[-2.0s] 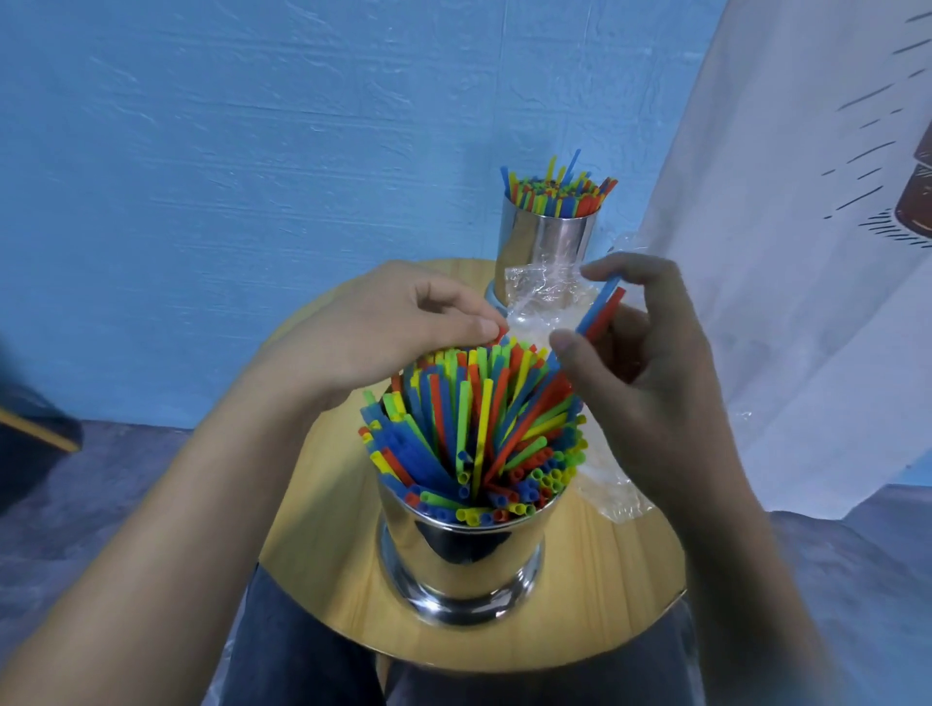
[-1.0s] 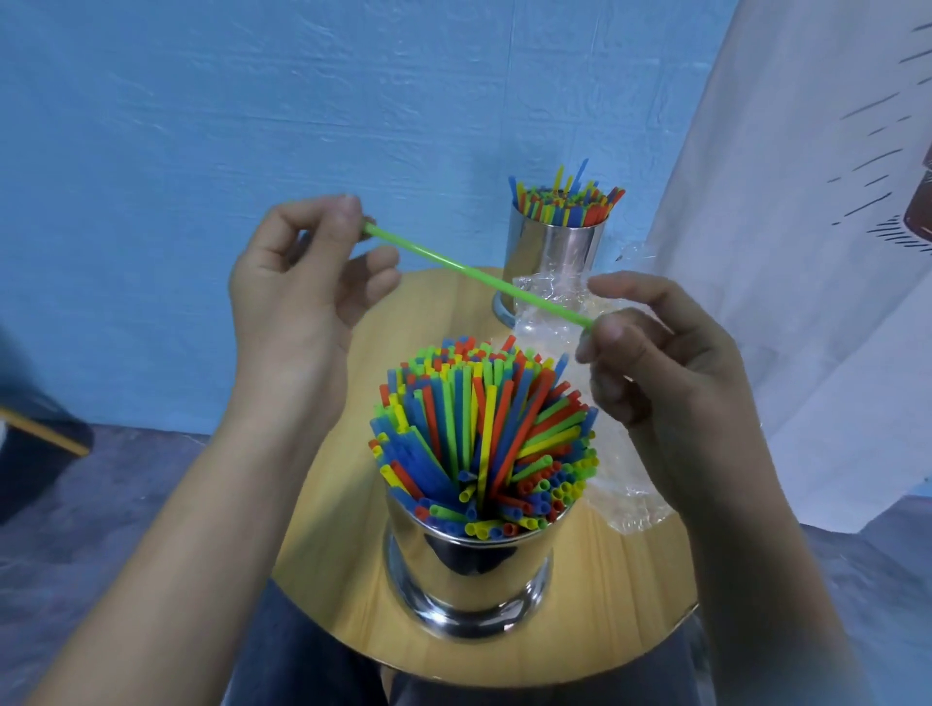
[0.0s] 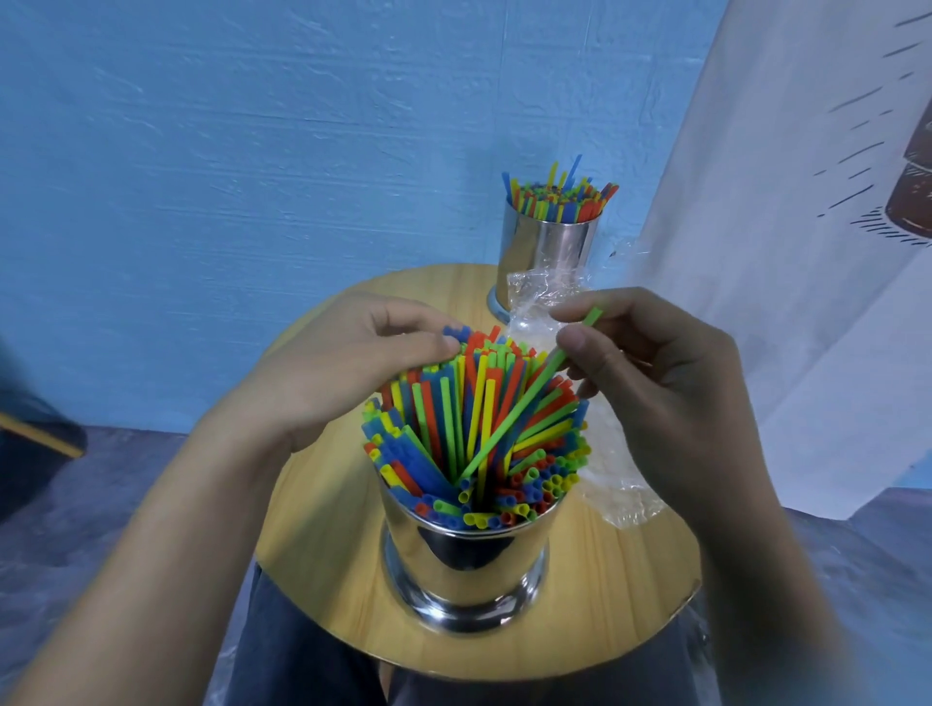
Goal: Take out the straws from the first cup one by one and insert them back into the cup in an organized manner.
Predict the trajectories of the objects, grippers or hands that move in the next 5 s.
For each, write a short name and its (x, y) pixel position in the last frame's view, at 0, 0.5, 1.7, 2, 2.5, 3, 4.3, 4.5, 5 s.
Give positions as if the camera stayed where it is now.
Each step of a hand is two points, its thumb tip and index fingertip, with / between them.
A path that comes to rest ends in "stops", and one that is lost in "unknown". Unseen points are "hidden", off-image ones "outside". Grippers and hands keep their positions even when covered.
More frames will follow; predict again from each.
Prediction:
green straw: (520, 406) (543, 384) (480, 454) (480, 454) (480, 454) hidden hidden hidden hidden
blue straw: hidden (460, 331) (402, 266) (443, 283) (603, 304) (516, 439) hidden hidden hidden
blue straw: hidden hidden hidden hidden hidden hidden (486, 306) (455, 276) (418, 255)
left hand: (456, 342)/(475, 351) (466, 317)/(471, 334) (270, 161)/(271, 153) (319, 215)/(316, 214) (446, 300)/(459, 285) (494, 349)/(516, 337) (506, 272)/(507, 274) (435, 178)/(445, 168) (290, 172)/(289, 165)
right hand: (574, 326)/(555, 317) (609, 303)/(587, 268) (538, 341)/(537, 302) (574, 338)/(550, 317) (776, 250)/(741, 252) (540, 356)/(528, 342) (563, 343)/(538, 359) (562, 344)/(541, 360) (553, 342)/(532, 328)

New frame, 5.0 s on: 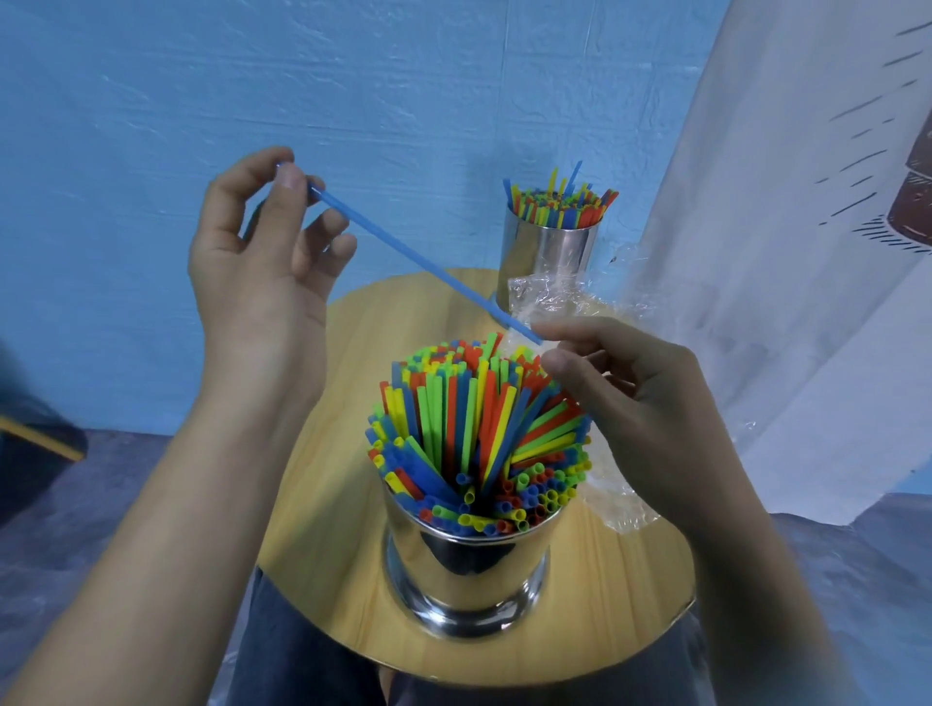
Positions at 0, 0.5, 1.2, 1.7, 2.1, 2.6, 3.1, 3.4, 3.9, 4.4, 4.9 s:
blue straw: (421, 262) (552, 283) (557, 383) (526, 438) hidden hidden hidden hidden hidden hidden hidden
blue straw: hidden hidden hidden hidden hidden (459, 291) (442, 296) (442, 302) (525, 363) (569, 399) hidden
left hand: (296, 180)/(295, 173) (411, 271)/(401, 282) (500, 360)/(514, 347) (519, 349)/(535, 363) (500, 349)/(513, 362) (440, 181)/(451, 166) (337, 186)/(335, 193) (361, 200)/(341, 198) (517, 319)/(508, 293) (520, 352)/(538, 340) (523, 331)/(530, 330)
right hand: (554, 348)/(534, 334) (697, 280)/(645, 277) (595, 329)/(581, 309) (567, 372)/(549, 378) (561, 371)/(549, 375) (556, 365)/(543, 360) (554, 367)/(532, 366) (530, 384)/(517, 376) (528, 375)/(525, 382) (571, 364)/(571, 319) (560, 371)/(544, 376)

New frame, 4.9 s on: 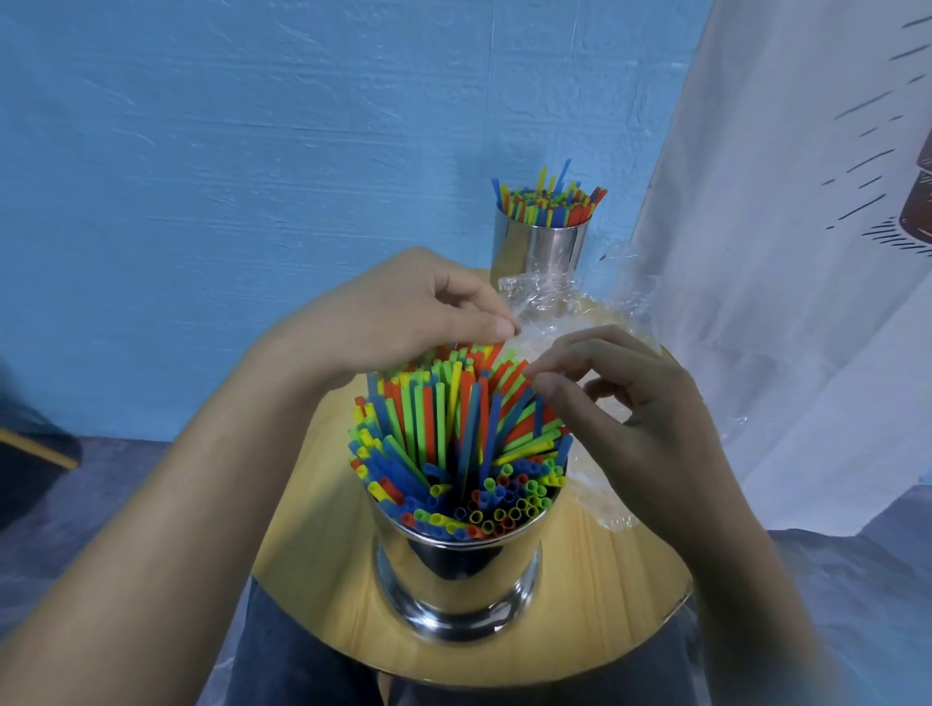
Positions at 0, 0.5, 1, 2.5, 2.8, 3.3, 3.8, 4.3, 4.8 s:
yellow straw: hidden (467, 300) (413, 263) (559, 390) (511, 434) hidden hidden hidden hidden
red straw: hidden hidden hidden hidden hidden (452, 295) (447, 270) (677, 308) (556, 384)
left hand: (509, 331)/(516, 330) (461, 195)/(470, 180) (299, 147)/(302, 154) (503, 359)/(518, 356) (513, 335)/(508, 336) (454, 195)/(458, 186) (331, 174)/(328, 183) (469, 325)/(492, 337) (484, 328)/(479, 345)
right hand: (545, 371)/(528, 376) (528, 362)/(521, 348) (527, 357)/(514, 336) (576, 353)/(597, 299) (555, 359)/(537, 344) (525, 375)/(507, 375) (546, 350)/(531, 326) (778, 277)/(741, 287) (580, 337)/(585, 308)

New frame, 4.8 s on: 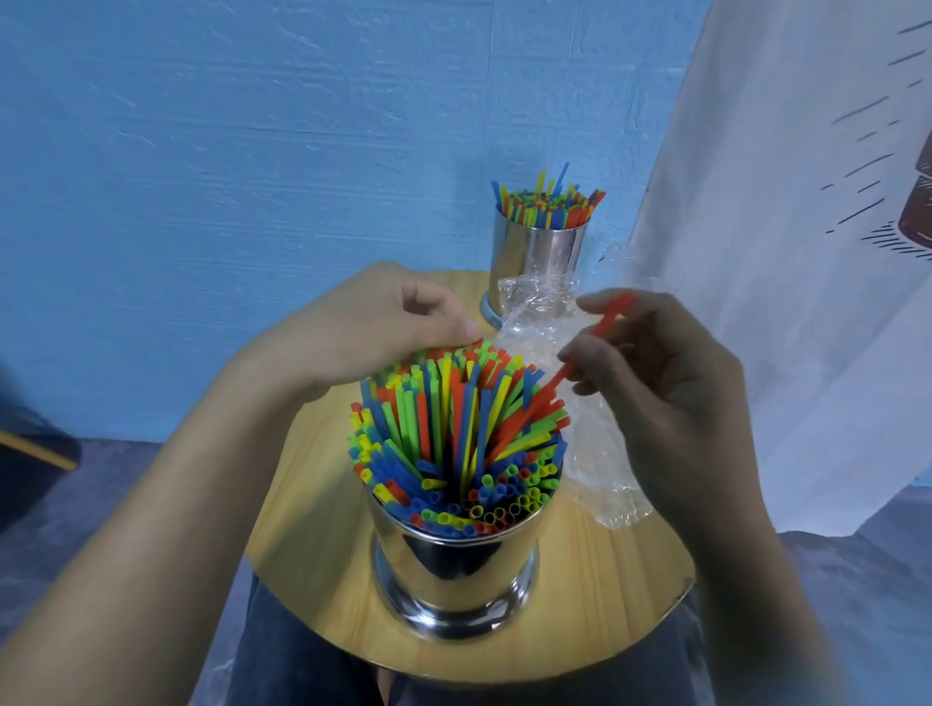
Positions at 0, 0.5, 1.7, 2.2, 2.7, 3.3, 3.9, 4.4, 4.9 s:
red straw: (555, 381) (504, 431) hidden hidden hidden hidden hidden hidden hidden
green straw: hidden (383, 237) (572, 285) (506, 399) (492, 449) hidden hidden hidden hidden
left hand: (484, 327)/(479, 344) (313, 116)/(334, 131) (401, 337)/(407, 343) (422, 387)/(449, 353) (465, 401)/(462, 363) (454, 373)/(434, 356) (465, 344)/(481, 356) (471, 328)/(476, 343) (473, 335)/(473, 320)
right hand: (578, 336)/(583, 307) (530, 372)/(518, 367) (663, 250)/(643, 248) (515, 345)/(532, 301) (503, 384)/(498, 386) (533, 368)/(529, 350) (533, 376)/(504, 375) (534, 376)/(505, 372) (542, 364)/(509, 363)

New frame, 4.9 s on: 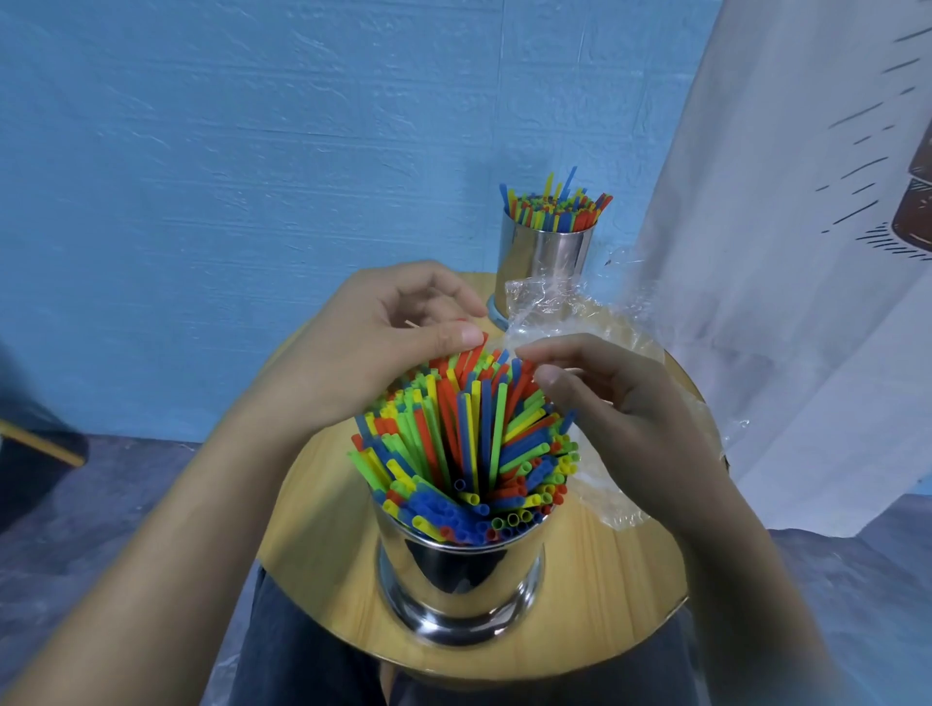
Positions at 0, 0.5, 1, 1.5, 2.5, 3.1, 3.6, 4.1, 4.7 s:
red straw: hidden hidden hidden (469, 364) (483, 296) (583, 324) (599, 309) (574, 378) (508, 433)
blue straw: hidden hidden hidden hidden hidden hidden hidden (519, 371) (419, 243)
left hand: (483, 335)/(483, 320) (465, 360)/(485, 334) (445, 349)/(469, 356) (477, 342)/(479, 347) (368, 257)/(359, 255) (438, 306)/(423, 311) (462, 316)/(447, 318) (517, 361)/(532, 367) (336, 103)/(348, 88)
right hand: (551, 363)/(519, 362) (546, 365)/(510, 366) (549, 368)/(516, 369) (553, 367)/(517, 368) (565, 346)/(535, 334) (663, 309)/(633, 306) (692, 302)/(668, 292) (626, 321)/(622, 288) (543, 377)/(525, 384)

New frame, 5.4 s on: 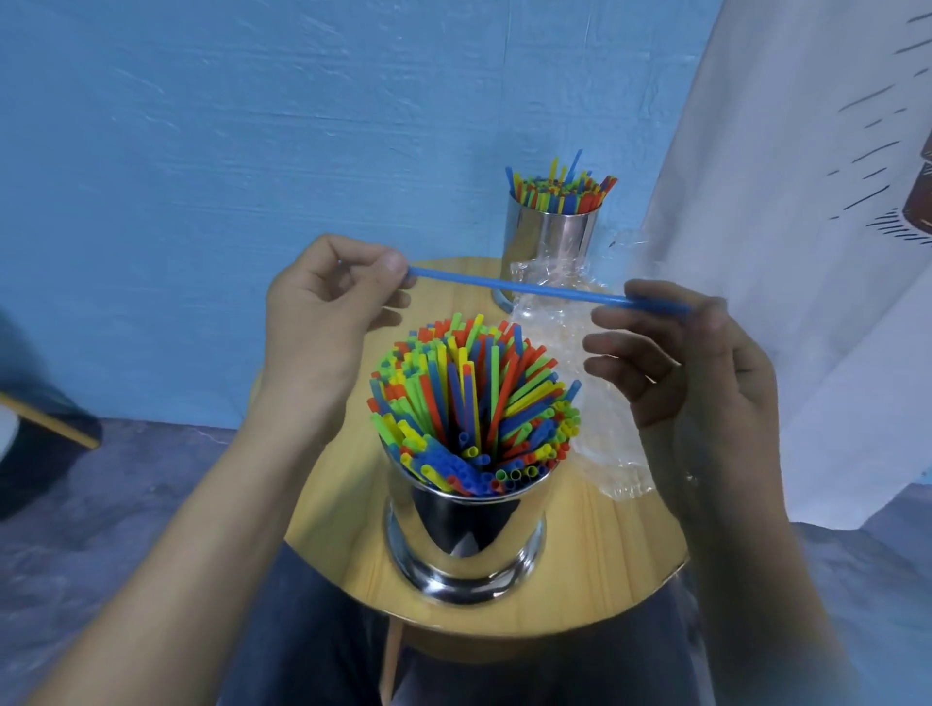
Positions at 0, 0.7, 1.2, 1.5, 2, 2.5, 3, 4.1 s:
blue straw: (550, 291) (537, 385) hidden hidden hidden hidden hidden hidden
red straw: hidden hidden hidden hidden hidden (482, 325) (459, 279) (648, 292)
steel cup full of colorful straws: (467, 501) (465, 516) (475, 521) stops
left hand: (392, 262)/(392, 268) (440, 403)/(444, 333) (450, 314)/(455, 306) (479, 334)/(500, 347) (494, 336)/(492, 347) (492, 278)/(491, 290) (452, 181)/(471, 185) (498, 309)/(511, 311)
right hand: (701, 299)/(630, 287) (556, 337)/(566, 308) (526, 333)/(513, 324) (536, 333)/(519, 336) (539, 330)/(522, 332) (549, 314)/(517, 306) (553, 326)/(518, 325) (729, 252)/(695, 255)

